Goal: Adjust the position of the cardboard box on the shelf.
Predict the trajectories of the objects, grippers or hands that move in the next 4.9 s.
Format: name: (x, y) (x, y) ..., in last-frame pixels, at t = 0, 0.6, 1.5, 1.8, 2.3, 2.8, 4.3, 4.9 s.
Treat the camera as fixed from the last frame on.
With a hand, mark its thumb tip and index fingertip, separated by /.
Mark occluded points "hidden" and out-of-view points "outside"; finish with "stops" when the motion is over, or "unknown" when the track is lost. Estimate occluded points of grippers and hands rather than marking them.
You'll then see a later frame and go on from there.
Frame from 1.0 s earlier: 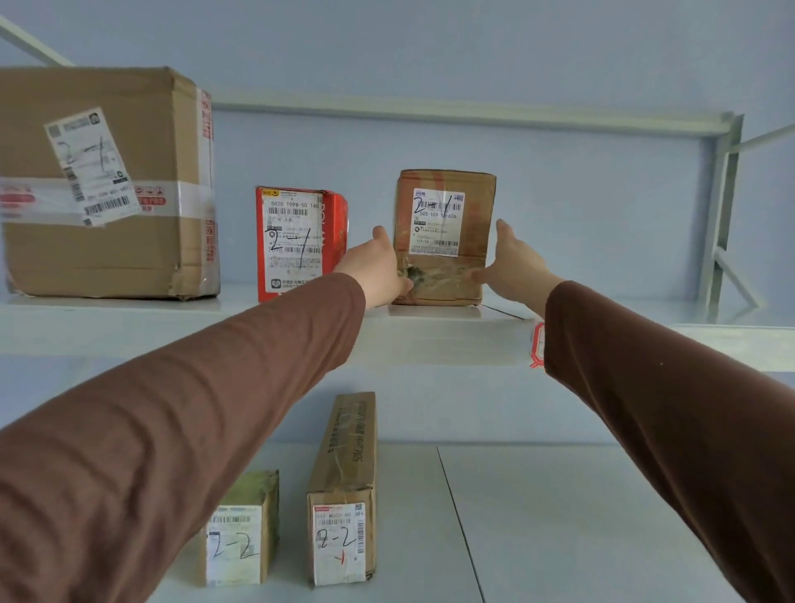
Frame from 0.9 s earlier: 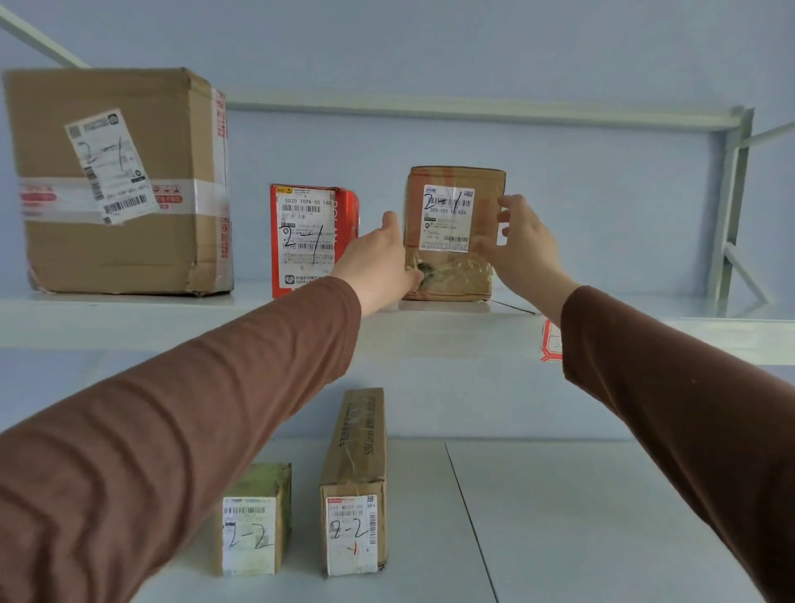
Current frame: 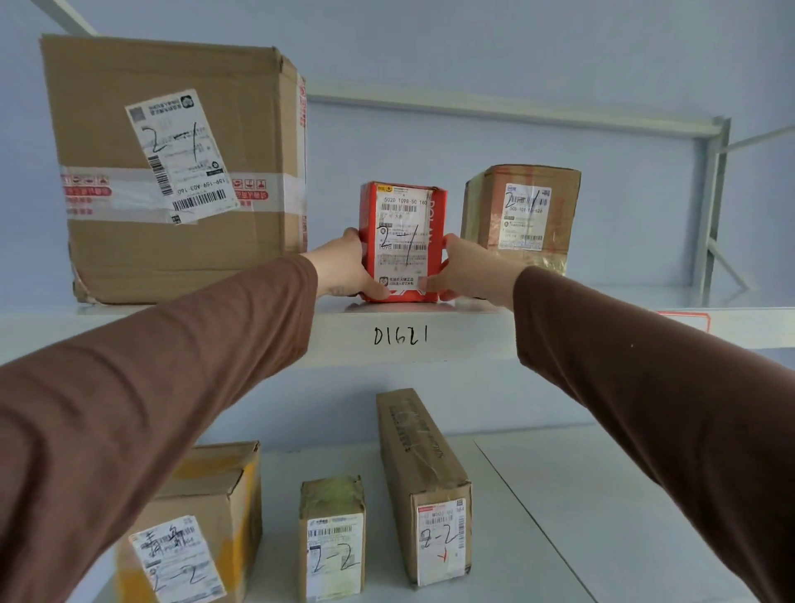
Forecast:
large cardboard box with white tape: (178, 172) (178, 172) (185, 175) (190, 178) (173, 180) (19, 202) hidden hidden
cardboard box with orange tape: (189, 528) (189, 528) (189, 528) (189, 528) (189, 528) (189, 528) (193, 507) (188, 507)
left hand: (386, 294)/(361, 243) (388, 283)/(354, 255) (134, 281)/(55, 198) (139, 284)/(82, 217) (141, 275)/(58, 188) (55, 509)/(18, 368) (169, 583)/(139, 514) outside/(268, 528)
right hand: (420, 286)/(429, 256) (416, 285)/(436, 248) (256, 282)/(305, 246) (261, 285)/(302, 254) (242, 271)/(298, 217) (61, 501)/(123, 391) (220, 563)/(251, 502) (322, 588)/(354, 535)

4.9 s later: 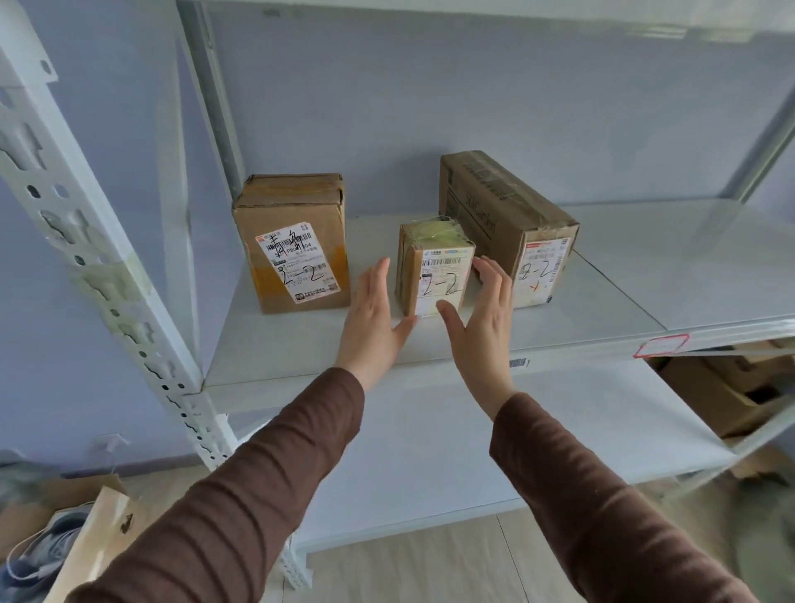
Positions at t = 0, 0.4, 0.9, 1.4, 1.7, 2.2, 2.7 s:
small box with yellow-green tape: (436, 267) (433, 262) (417, 252) stops
left hand: (415, 314)/(383, 258) (417, 306)/(401, 262) (405, 295)/(378, 251) (495, 304)/(473, 246) (522, 297)/(490, 236) (503, 291)/(481, 228) (501, 290)/(475, 234)
right hand: (445, 301)/(474, 262) (447, 299)/(457, 285) (435, 285)/(443, 261) (520, 289)/(545, 260) (548, 285)/(582, 252) (531, 273)/(538, 259) (535, 275)/(545, 251)

